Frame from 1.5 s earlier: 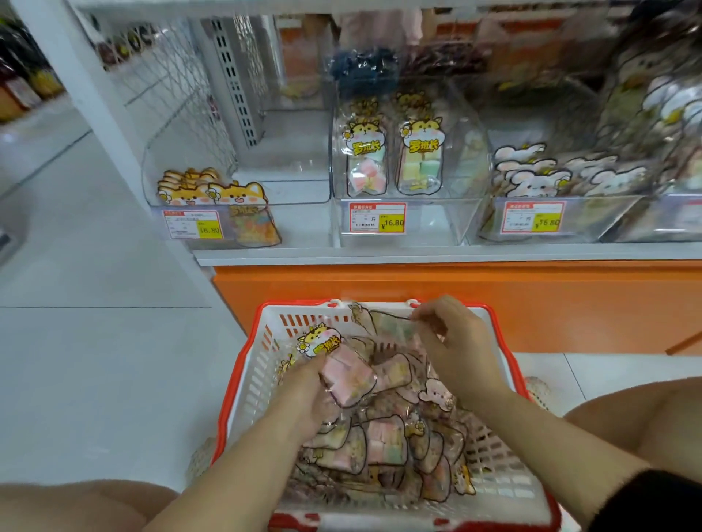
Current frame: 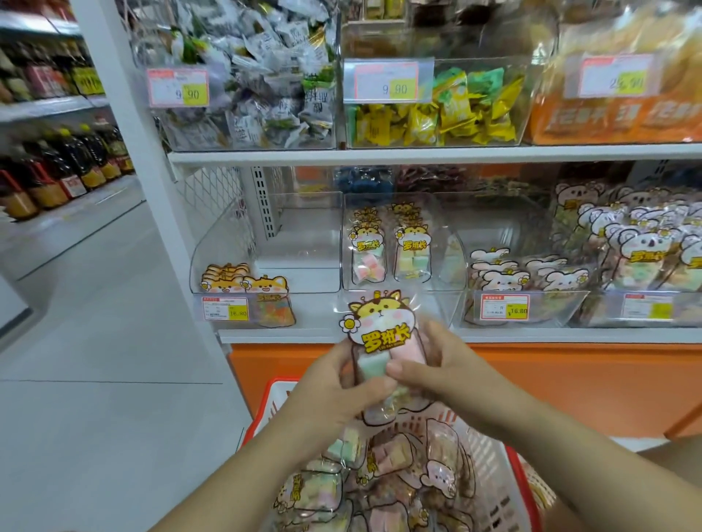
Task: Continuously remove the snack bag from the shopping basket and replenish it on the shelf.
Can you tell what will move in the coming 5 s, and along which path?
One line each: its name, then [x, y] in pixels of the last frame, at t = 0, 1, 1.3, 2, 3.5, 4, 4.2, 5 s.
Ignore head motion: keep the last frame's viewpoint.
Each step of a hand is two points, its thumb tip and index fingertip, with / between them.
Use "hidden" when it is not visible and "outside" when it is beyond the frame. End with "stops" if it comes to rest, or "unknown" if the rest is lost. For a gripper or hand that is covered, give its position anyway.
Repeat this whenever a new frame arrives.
giraffe marshmallow bags: [384, 349] [381, 255] [378, 245] [371, 262] stops
white rabbit candy bag: [441, 461] [441, 461] [441, 461] [441, 461] [441, 461] [441, 461] [436, 447] [388, 425]
left hand: [388, 385]/[385, 359] [375, 290]/[374, 233] [354, 281]/[349, 246] [350, 316]/[356, 290] [343, 343]/[355, 319] outside/[339, 503] outside/[344, 501] [388, 446]/[383, 456]
right hand: [381, 373]/[384, 332] [388, 272]/[379, 231] [398, 252]/[391, 223] [368, 274]/[362, 227] [383, 302]/[382, 268] [450, 491]/[434, 460] [473, 477]/[430, 438] [396, 427]/[401, 432]

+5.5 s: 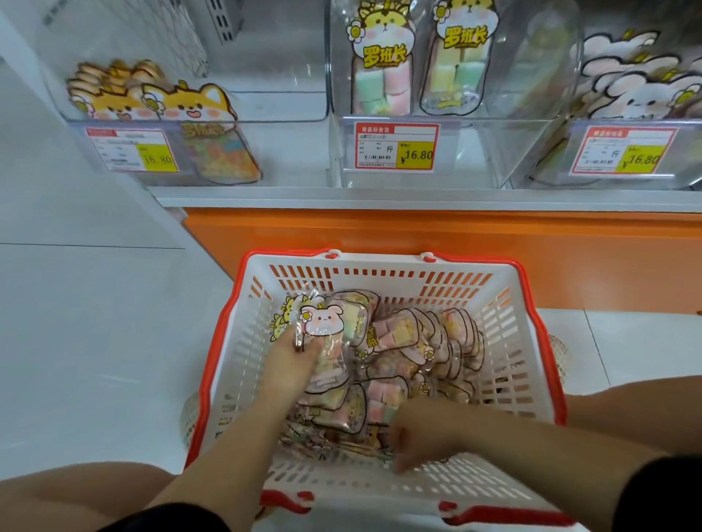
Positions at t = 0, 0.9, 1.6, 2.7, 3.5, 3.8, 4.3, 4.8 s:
white rabbit candy bag: [325, 346] [330, 341] [365, 304] [273, 176] [268, 37] [274, 40] [306, 91] [310, 103]
giraffe marshmallow bag: [389, 332] [402, 337] [497, 242] [521, 3] [461, 70] [460, 59] [442, 66] [440, 60]
left hand: [322, 338]/[317, 330] [333, 340]/[317, 315] [350, 288]/[368, 263] [289, 175]/[284, 183] [324, 90]/[305, 52] [315, 82]/[311, 70] [326, 116]/[319, 98] [322, 135]/[316, 104]
right hand: [395, 470]/[411, 464] [425, 316]/[426, 321] [545, 191]/[560, 194] outside [522, 35]/[503, 7] [521, 26]/outside [468, 62]/[445, 9] [432, 63]/[430, 2]

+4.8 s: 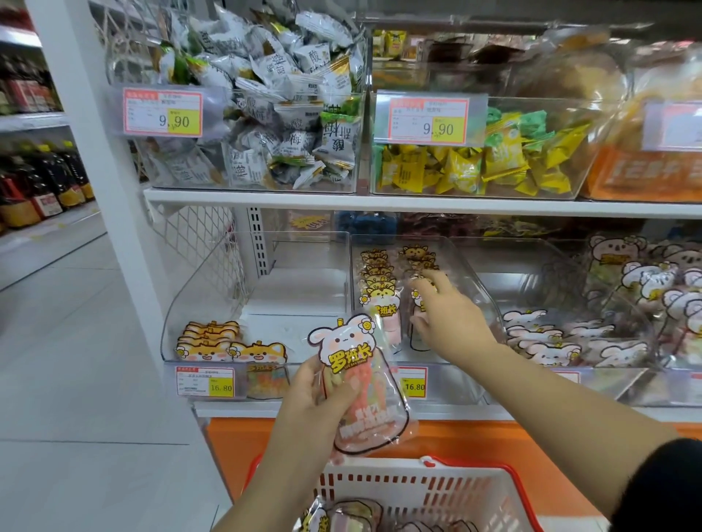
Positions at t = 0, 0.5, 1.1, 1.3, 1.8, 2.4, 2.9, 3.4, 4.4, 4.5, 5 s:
white rabbit candy bag: [361, 385] [477, 378] [570, 299] [563, 304] [542, 320] [518, 303] [500, 316] [510, 310] [521, 315] stops
giraffe marshmallow bag: [420, 313] [439, 320] stops
left hand: [354, 381]/[350, 359] [471, 384]/[469, 344] [531, 314]/[531, 299] [502, 308]/[505, 315] [514, 315]/[517, 312] [515, 289]/[509, 293] [494, 307]/[490, 306] [502, 303]/[502, 295] outside outside outside
right hand: [416, 317]/[410, 284] [477, 355]/[464, 327] [585, 289]/[569, 284] [594, 297]/[581, 294] [574, 314]/[551, 309] [536, 293]/[509, 283] [519, 314]/[507, 317] [520, 307]/[512, 296] outside outside outside

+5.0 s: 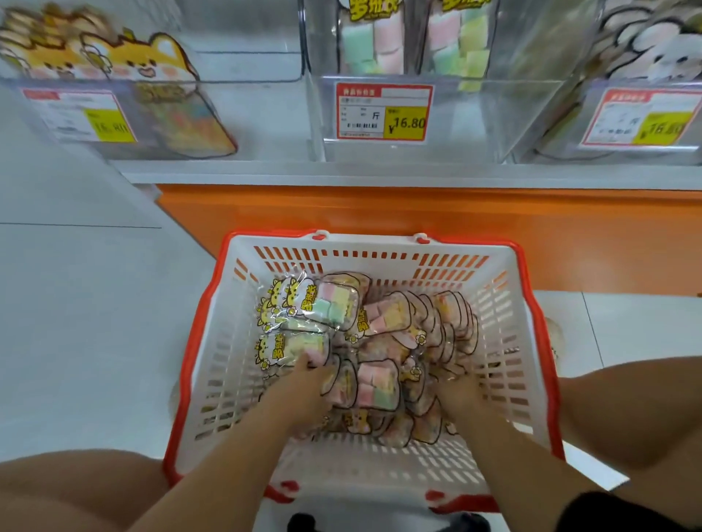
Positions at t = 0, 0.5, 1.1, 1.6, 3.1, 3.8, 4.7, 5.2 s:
orange fox candy bags: hidden [424, 386] [405, 311] [386, 284] [133, 255] [124, 62] [154, 22] [171, 31]
left hand: [322, 401]/[333, 364] [330, 395]/[330, 368] [370, 343]/[388, 371] [359, 300]/[374, 283] [230, 256]/[244, 199] [185, 114]/[143, 50] [117, 95]/outside [119, 99]/outside
right hand: [431, 386]/[433, 379] [435, 390]/[448, 389] [434, 314]/[428, 325] [438, 300]/[429, 305] [221, 349]/[160, 234] [165, 63]/[171, 40] [182, 28]/[164, 24] [194, 41]/[181, 33]

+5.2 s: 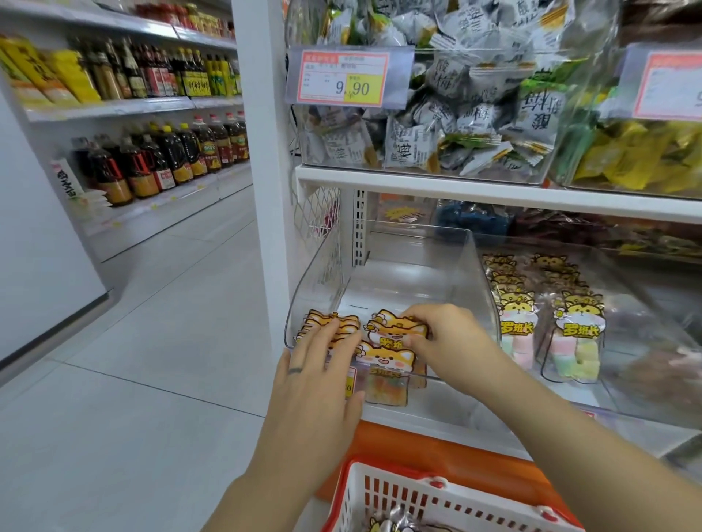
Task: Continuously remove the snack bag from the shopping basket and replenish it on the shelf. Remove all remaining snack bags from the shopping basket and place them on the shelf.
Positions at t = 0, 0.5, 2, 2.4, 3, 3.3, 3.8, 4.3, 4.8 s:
left hand: [365, 376]/[360, 314] [365, 375]/[361, 310] [367, 388]/[368, 326] outside/[475, 500] outside outside outside outside [462, 531]/outside
right hand: [404, 337]/[394, 328] [390, 340]/[381, 333] [408, 315]/[402, 332] [501, 523]/[482, 497] outside outside outside outside outside

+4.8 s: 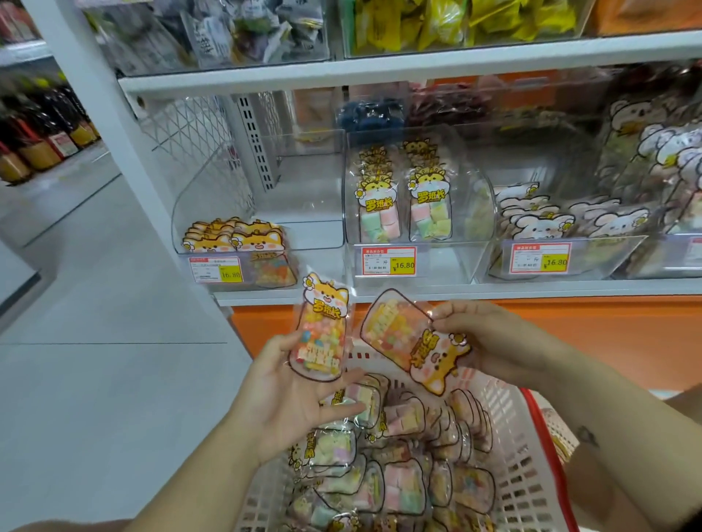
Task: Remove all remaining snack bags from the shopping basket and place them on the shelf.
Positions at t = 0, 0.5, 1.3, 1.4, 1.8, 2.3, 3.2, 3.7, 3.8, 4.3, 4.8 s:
orange fox candy bags: [371, 335] [394, 377] [329, 308] [314, 282] [293, 186] [290, 180] [287, 192] [293, 206] [298, 217] [311, 245] [306, 231]
left hand: [313, 337]/[350, 339] [406, 422]/[391, 373] [330, 326]/[342, 302] [311, 301]/[322, 277] [266, 253]/[260, 218] [284, 254]/[277, 205] [280, 243]/[277, 206] [262, 241]/[268, 204] [262, 242]/[269, 204] [261, 240]/[268, 202] [268, 265]/[276, 229]
right hand: [429, 332]/[431, 332] [395, 351]/[390, 327] [352, 322]/[348, 299] [332, 292]/[333, 268] [307, 192]/[301, 179] [305, 185]/[297, 176] [304, 193]/[290, 188] [301, 207]/[291, 199] [305, 227]/[299, 210] [321, 237]/[308, 234] [323, 222]/[291, 214]

